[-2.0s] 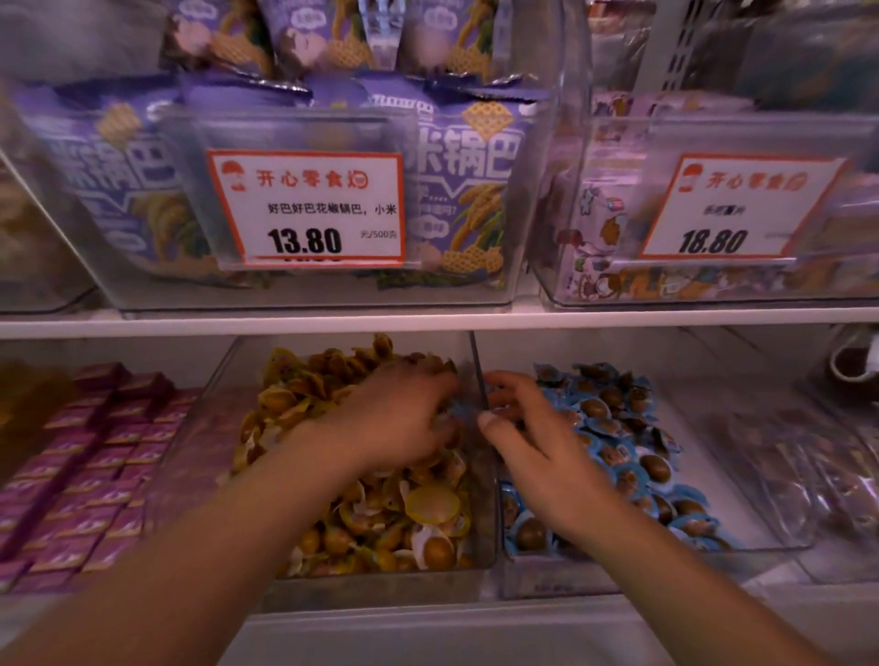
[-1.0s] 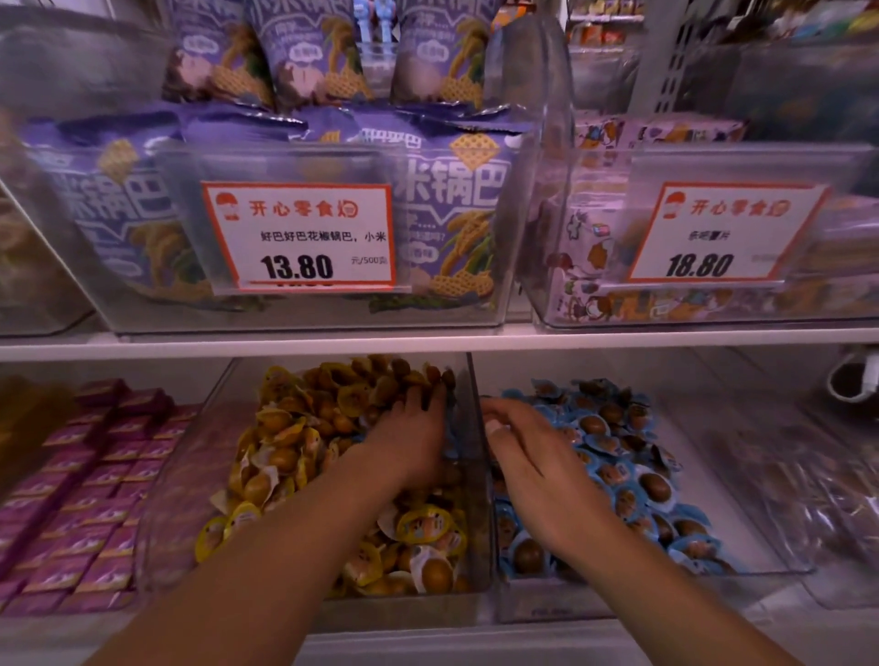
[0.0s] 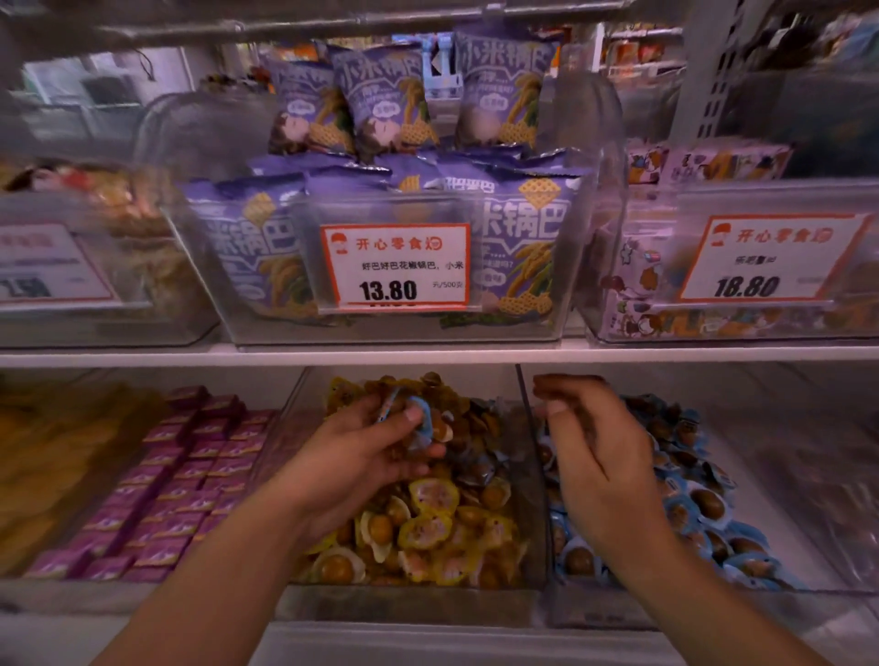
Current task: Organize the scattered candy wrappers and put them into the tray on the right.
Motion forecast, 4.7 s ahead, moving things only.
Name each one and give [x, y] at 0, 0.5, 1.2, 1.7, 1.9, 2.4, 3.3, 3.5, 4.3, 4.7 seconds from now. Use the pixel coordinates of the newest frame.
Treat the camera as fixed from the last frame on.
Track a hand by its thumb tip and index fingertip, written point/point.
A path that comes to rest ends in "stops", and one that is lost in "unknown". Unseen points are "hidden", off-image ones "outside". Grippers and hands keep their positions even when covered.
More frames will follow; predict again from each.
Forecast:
bunch of blue-wrapped candies: [409, 417] [346, 436] [350, 439] [511, 462] [579, 464] hidden hidden hidden hidden hidden
left hand: [419, 415]/[430, 411] [361, 417]/[376, 421] [358, 418]/[373, 415] [523, 465]/[523, 400] [600, 478]/[572, 389] [487, 432]/[504, 424] [502, 452]/[502, 411] [506, 439]/[498, 405] [459, 375]/[489, 380] [496, 393]/[498, 381]
right hand: [555, 398]/[535, 383] [409, 444]/[399, 437] [411, 472]/[411, 433] [501, 396]/[465, 411] [565, 405]/[546, 394] [649, 390]/[640, 387] [515, 456]/[518, 396] stops

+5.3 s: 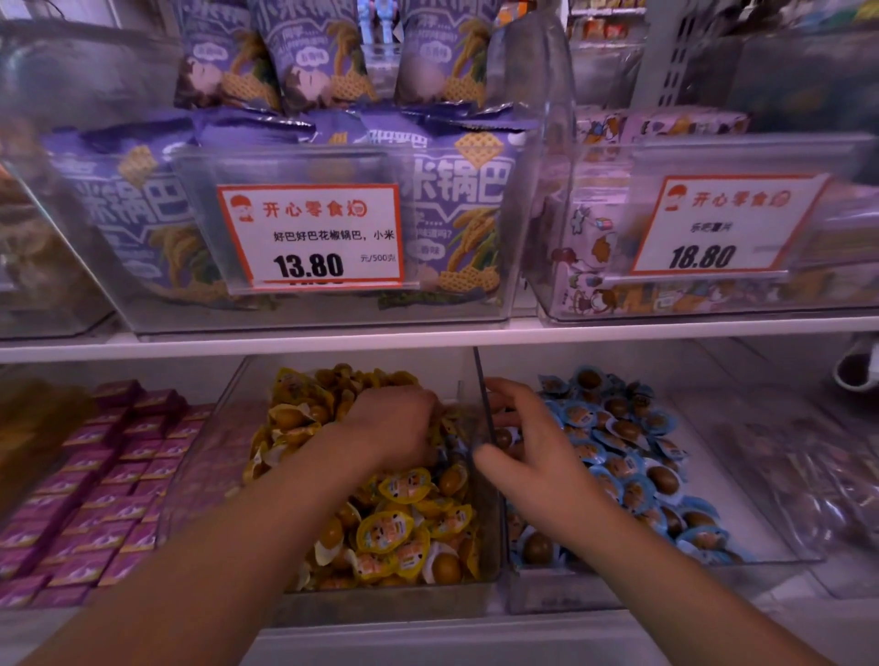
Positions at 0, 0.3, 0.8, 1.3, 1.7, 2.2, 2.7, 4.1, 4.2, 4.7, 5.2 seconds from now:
blue-wrapped candy: hidden hidden [401, 414] [364, 465] [384, 473] [416, 446] [602, 416] hidden hidden hidden hidden
bunch of blue-wrapped candies: hidden hidden hidden hidden hidden hidden hidden [443, 427] [438, 416] [341, 437] [312, 469]
left hand: [441, 447]/[433, 420] [456, 451]/[452, 435] [390, 400]/[400, 400] [288, 385]/[313, 410] [346, 530]/[326, 526] [453, 466]/[438, 392] [436, 446]/[451, 429] [452, 454]/[460, 423] [450, 440]/[459, 413] [364, 452]/[357, 415] [324, 463]/[326, 427]
right hand: [472, 444]/[479, 380] [475, 444]/[479, 379] [395, 432]/[403, 372] [356, 448]/[338, 447] [374, 467]/[360, 483] [416, 403]/[384, 406] [611, 369]/[594, 370] [462, 443]/[481, 367] [462, 444]/[481, 366] [444, 431]/[433, 375] [336, 513]/[336, 453]

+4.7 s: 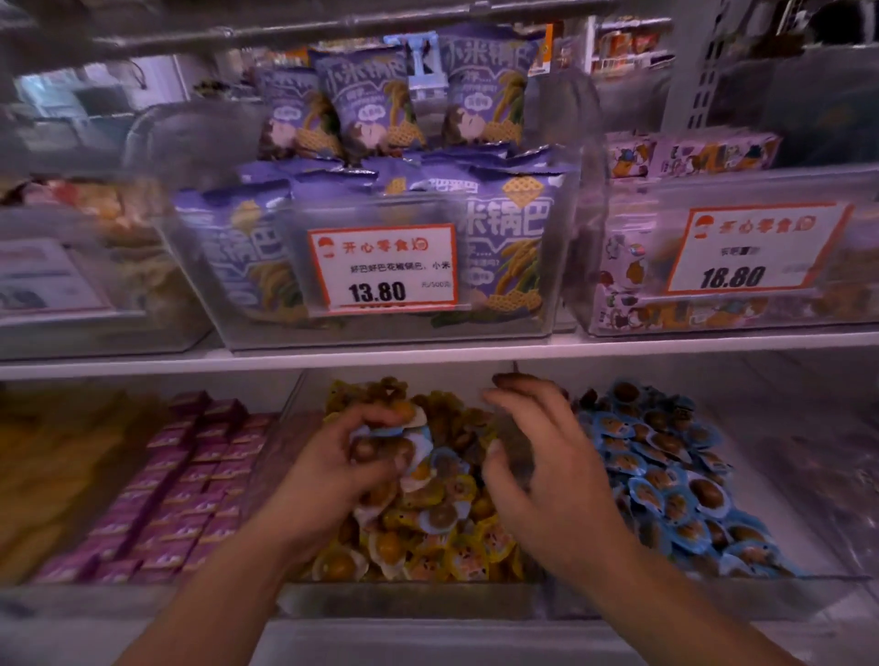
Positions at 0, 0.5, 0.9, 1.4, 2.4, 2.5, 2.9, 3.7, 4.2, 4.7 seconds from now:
bunch of blue-wrapped candies: [391, 445] [366, 474] [362, 460] [291, 430] [506, 472] [553, 449] hidden hidden hidden hidden
left hand: [412, 459]/[404, 424] [376, 468]/[378, 435] [347, 447]/[365, 436] [287, 412]/[309, 407] [541, 478]/[519, 377] [545, 464]/[538, 374] [519, 482]/[521, 449] [386, 489]/[376, 477] [371, 473]/[379, 451] [375, 512]/[364, 463]
right hand: [487, 439]/[476, 388] [386, 515]/[385, 461] [374, 476]/[379, 467] [323, 556]/[324, 496] [500, 425]/[468, 423] [533, 424]/[512, 426] [681, 438]/[677, 454] [486, 465]/[469, 449] [406, 430]/[406, 443] [377, 460]/[387, 451]

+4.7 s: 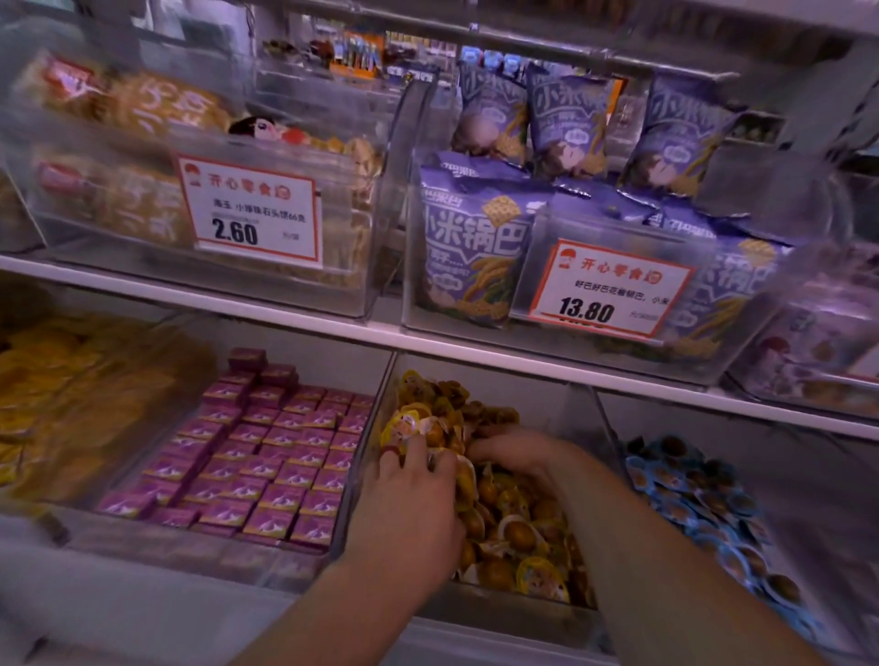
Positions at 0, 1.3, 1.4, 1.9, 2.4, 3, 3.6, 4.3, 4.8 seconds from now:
bunch of blue-wrapped candies: hidden [465, 453] [466, 487] [457, 483] [456, 474] [455, 464] [532, 452] [694, 474] hidden
blue-wrapped candy: hidden [488, 522] [491, 523] [546, 483] [527, 522] [549, 506] [577, 486] hidden hidden
left hand: [458, 510]/[447, 459] [470, 459]/[471, 441] [474, 501]/[486, 478] [470, 476]/[482, 464] [501, 541]/[490, 489] [480, 449]/[477, 440] [546, 449]/[537, 433] [575, 477]/[594, 466] [497, 466]/[499, 443]
right hand: [454, 459]/[449, 451] [529, 479]/[515, 440] [499, 520]/[488, 491] [523, 479]/[508, 474] [497, 543]/[480, 484] [480, 528]/[462, 498] [575, 441]/[542, 443] [712, 421]/[691, 423] [648, 446]/[625, 435]

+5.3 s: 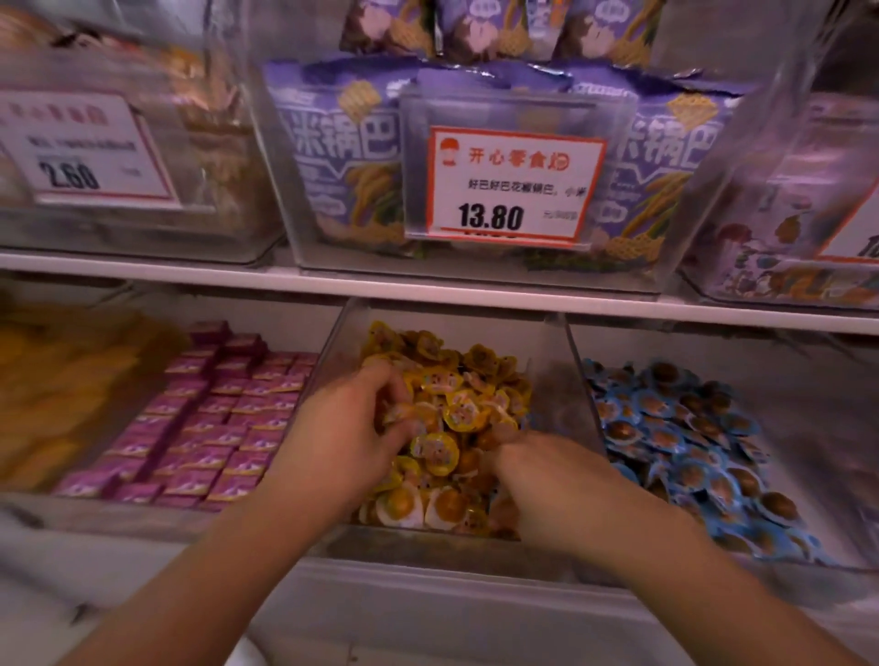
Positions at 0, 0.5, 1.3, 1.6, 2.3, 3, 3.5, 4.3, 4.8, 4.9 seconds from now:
bunch of blue-wrapped candies: [413, 432] [419, 437] [662, 394] hidden hidden hidden hidden hidden hidden hidden
bunch of blue-wrapped candies: hidden hidden hidden hidden [611, 407] [611, 407] [611, 407] [606, 411] [627, 395] [605, 409]
left hand: [418, 430]/[396, 406] [426, 438]/[417, 415] [570, 412]/[573, 373] [561, 464]/[552, 415] [518, 408]/[528, 398] [480, 445]/[510, 405] [489, 412]/[504, 390] [526, 443]/[534, 400] [498, 406]/[495, 385] [477, 418]/[478, 389]
right hand: [498, 496]/[486, 480] [479, 431]/[480, 434] [624, 350]/[603, 354] [658, 386]/[640, 388] [592, 431]/[583, 387] [590, 429]/[579, 386] [586, 429]/[579, 387] [586, 428]/[574, 387] [583, 425]/[582, 386] [583, 424]/[581, 384]

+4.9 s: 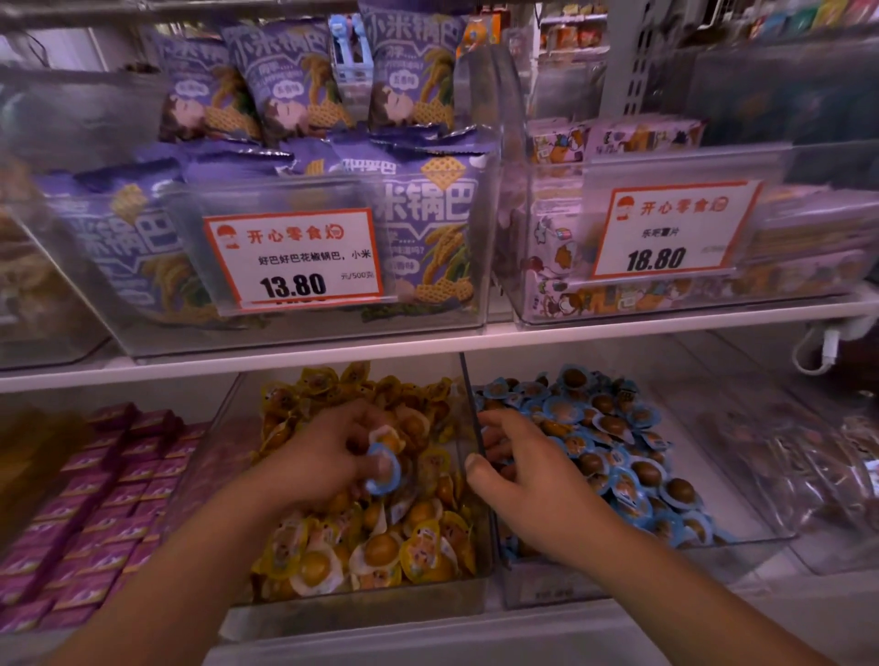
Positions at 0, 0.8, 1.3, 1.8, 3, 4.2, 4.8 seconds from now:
bunch of blue-wrapped candies: [383, 464] [370, 502] hidden hidden hidden outside hidden
blue-wrapped candy: hidden hidden hidden hidden [372, 400] [381, 430] hidden
left hand: [387, 461]/[385, 432] [403, 509]/[404, 489] [291, 421]/[284, 443] [272, 507]/[300, 441] [277, 467]/[305, 400] [315, 438]/[343, 441] [391, 452]/[393, 388]
right hand: [465, 455]/[469, 413] [461, 455]/[468, 410] [377, 440]/[358, 416] [370, 469]/[380, 461] [367, 430]/[352, 432] [373, 410]/[369, 404] [391, 393]/[341, 422]

